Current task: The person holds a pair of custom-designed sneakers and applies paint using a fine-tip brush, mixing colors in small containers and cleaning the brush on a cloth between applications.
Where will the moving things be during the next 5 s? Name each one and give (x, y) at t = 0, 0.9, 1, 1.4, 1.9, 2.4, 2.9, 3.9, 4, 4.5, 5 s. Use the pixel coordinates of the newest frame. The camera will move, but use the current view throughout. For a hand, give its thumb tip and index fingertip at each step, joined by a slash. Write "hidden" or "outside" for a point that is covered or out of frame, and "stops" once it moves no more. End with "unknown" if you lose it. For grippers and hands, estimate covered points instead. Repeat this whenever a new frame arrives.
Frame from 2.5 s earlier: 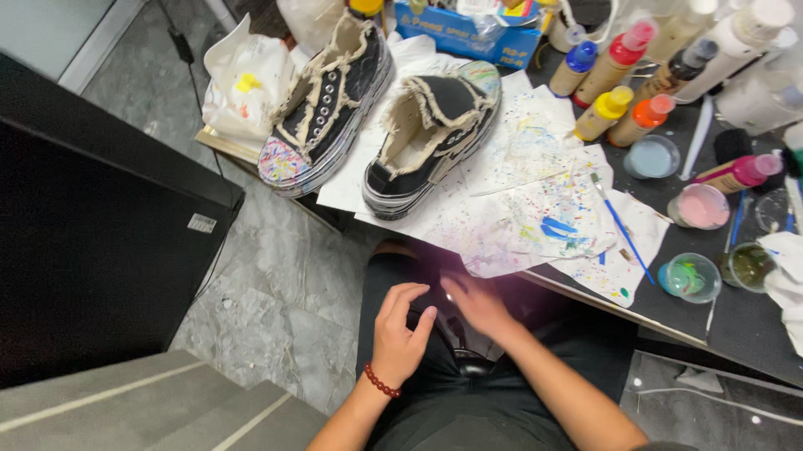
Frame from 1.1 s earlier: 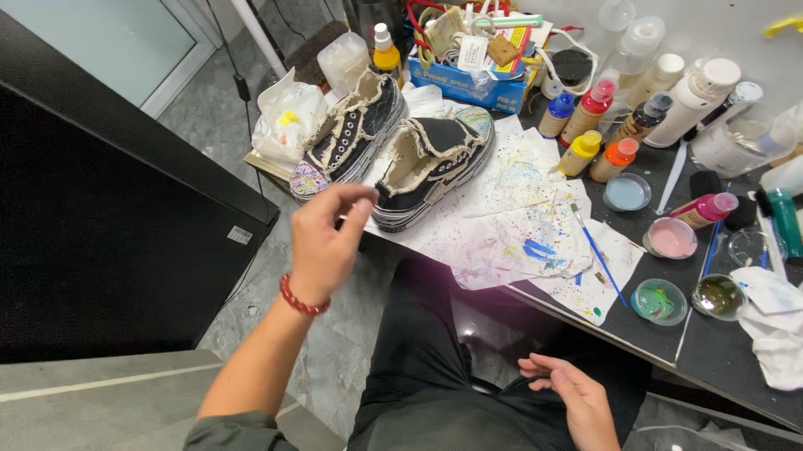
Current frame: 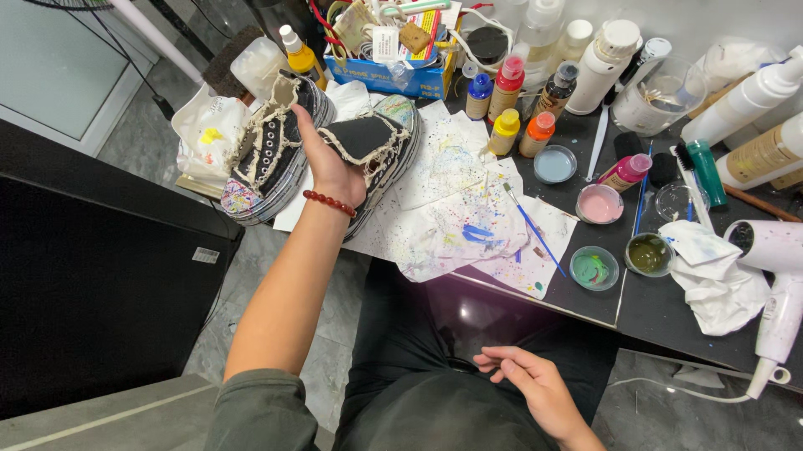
black frayed sneaker with green-splattered toe: (374, 150) (387, 202) (387, 208) (402, 211) (394, 172) (390, 185) (412, 181) (403, 165) (410, 167) (400, 169) (387, 160)
small crumpled white tissue: hidden hidden hidden hidden hidden hidden (364, 197) (364, 197) (364, 197) (364, 197) (344, 187)
left hand: (292, 108)/(349, 98) (287, 185)/(379, 178) (289, 194)/(382, 189) (377, 144)/(414, 194) (400, 109)/(404, 161) (420, 155)/(405, 187) (447, 139)/(429, 175) (462, 168)/(431, 180) (463, 174)/(424, 188) (415, 164)/(408, 163) (344, 189)/(336, 183)
right hand: (505, 364)/(485, 352) (501, 169)/(441, 163) (505, 187)/(442, 177) (491, 240)/(455, 212) (466, 231)/(413, 215) (454, 260)/(405, 253) (508, 319)/(447, 295) (476, 273)/(423, 267) (476, 296)/(423, 297) (457, 264)/(474, 221) (418, 169)/(419, 159)

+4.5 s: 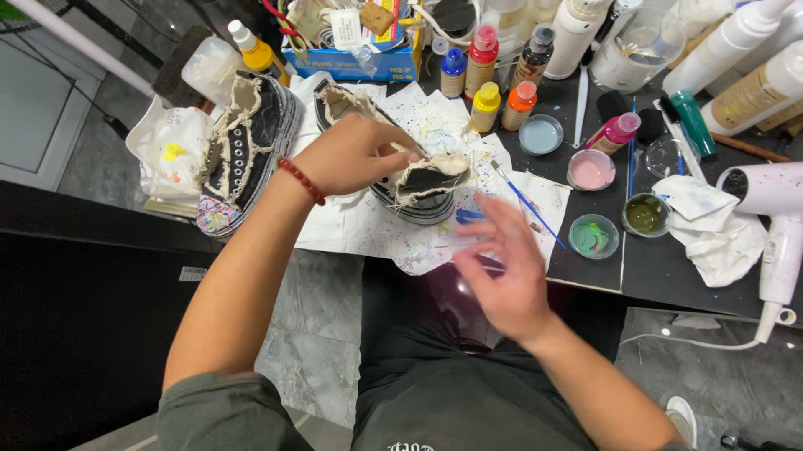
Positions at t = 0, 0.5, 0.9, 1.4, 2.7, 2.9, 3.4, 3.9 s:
small crumpled white tissue: (351, 200) (334, 187) (298, 180) (316, 178) hidden hidden hidden hidden
left hand: (405, 154)/(397, 154) (333, 188)/(324, 183) (300, 176)/(297, 182) (328, 183)/(300, 154) (360, 148)/(345, 125) (361, 140)/(354, 117) (364, 150)/(363, 104) (351, 137)/(342, 100)
right hand: (463, 253)/(475, 207) (410, 160)/(410, 150) (395, 135)/(384, 101) (367, 171)/(362, 107) (417, 156)/(409, 151) (408, 163)/(392, 154) (413, 170)/(386, 158) (471, 272)/(465, 260)

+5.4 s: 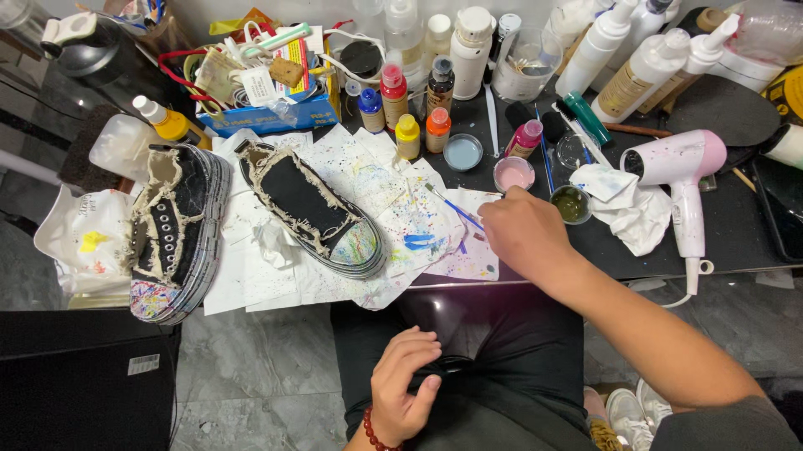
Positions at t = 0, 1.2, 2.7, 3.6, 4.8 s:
blue fine-tip paintbrush: (457, 209) (445, 215) (612, 245) (627, 267) (585, 237)
left hand: (437, 374)/(434, 351) (415, 374)/(415, 363) (442, 344)/(442, 329) (459, 339)/(457, 331) (529, 255)/(513, 194)
right hand: (490, 226)/(489, 222) (475, 223)/(471, 213) (605, 303)/(613, 264) (680, 276)/(645, 284) (583, 240)/(581, 243)

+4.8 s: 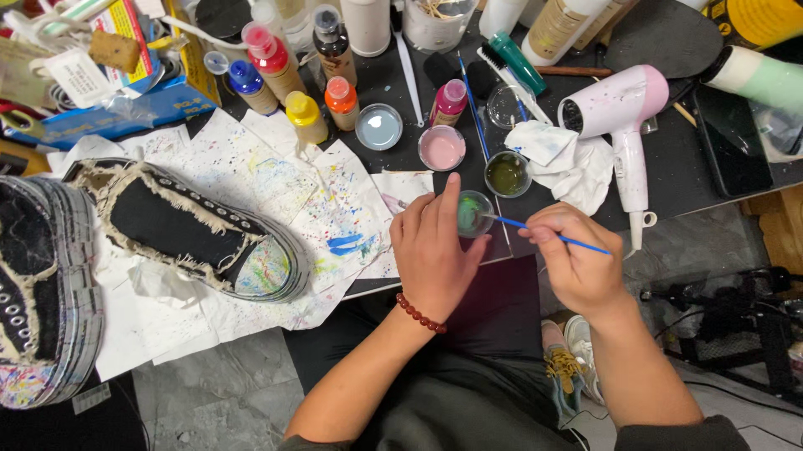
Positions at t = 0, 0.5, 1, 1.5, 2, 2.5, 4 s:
blue fine-tip paintbrush: (540, 232) (532, 242) (529, 240) (524, 234) (531, 225) (528, 239) (324, 334)
left hand: (480, 241)/(452, 179) (472, 237)/(463, 186) (466, 237)/(459, 186) (466, 236)/(457, 186) (467, 236)/(457, 184) (466, 242)/(454, 178) (336, 366)/(300, 344)
right hand: (538, 225)/(536, 230) (516, 239)/(520, 239) (518, 230)/(522, 233) (512, 225)/(516, 227) (521, 217)/(518, 223) (525, 231)/(522, 231) (351, 366)/(341, 361)

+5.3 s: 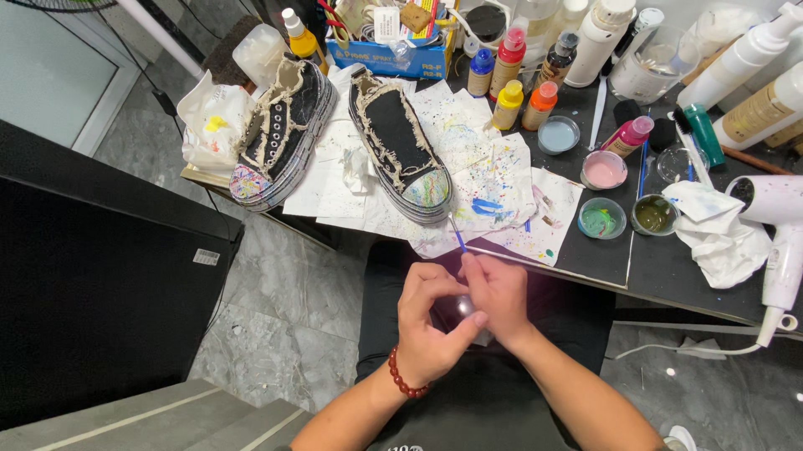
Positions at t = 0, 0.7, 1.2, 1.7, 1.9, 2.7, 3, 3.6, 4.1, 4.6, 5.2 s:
blue fine-tip paintbrush: (462, 244) (447, 254) (457, 235) (457, 251) (465, 251) (471, 252) (448, 269) (431, 265) (485, 267) (577, 238) (618, 217)
left hand: (475, 305)/(455, 278) (441, 270)/(429, 232) (467, 295)/(450, 261) (453, 277)/(443, 233) (461, 279)/(452, 233) (478, 312)/(463, 275) (452, 296)/(434, 254) (428, 311)/(407, 285) (315, 278)/(322, 281) (342, 270)/(349, 287) (344, 189)/(326, 169)
right hand: (464, 260)/(461, 273) (451, 264)/(451, 269) (462, 246)/(465, 259) (463, 261)/(462, 269) (471, 263)/(470, 274) (480, 262)/(480, 274) (461, 281)/(462, 286) (439, 273)/(443, 285) (491, 285)/(482, 297) (592, 248)/(567, 272) (602, 223)/(600, 270)

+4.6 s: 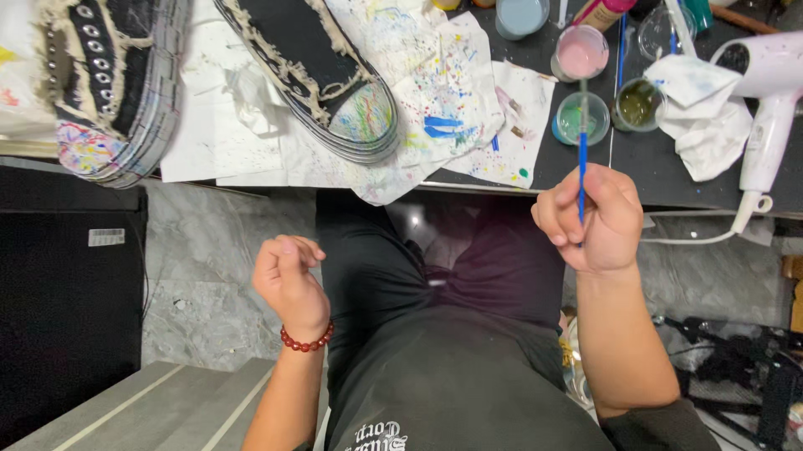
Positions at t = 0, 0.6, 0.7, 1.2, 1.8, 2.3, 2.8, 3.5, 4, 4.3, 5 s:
blue fine-tip paintbrush: (582, 157) (655, 129) (653, 134) (543, 167) (517, 173) (618, 75) outside outside outside outside outside
small crumpled white tissue: (255, 100) (255, 100) (263, 81) (443, 222) (486, 220) (320, 158) (238, 83) (246, 79) stops
left hand: (286, 240)/(300, 258) (258, 127)/(222, 101) (267, 105)/(242, 79) (432, 213)/(433, 204) (474, 217)/(488, 200) (325, 161)/(298, 139) (245, 77)/(212, 61) (249, 75)/(231, 67) (252, 75)/(234, 67) (253, 74)/(234, 67) (255, 73)/(243, 58)
right hand: (602, 168)/(570, 202) (636, 141)/(623, 202) (637, 144)/(623, 205) (558, 173)/(556, 227) (537, 180)/(519, 220) (628, 105)/(622, 71) (594, 2)/outside outside outside outside outside

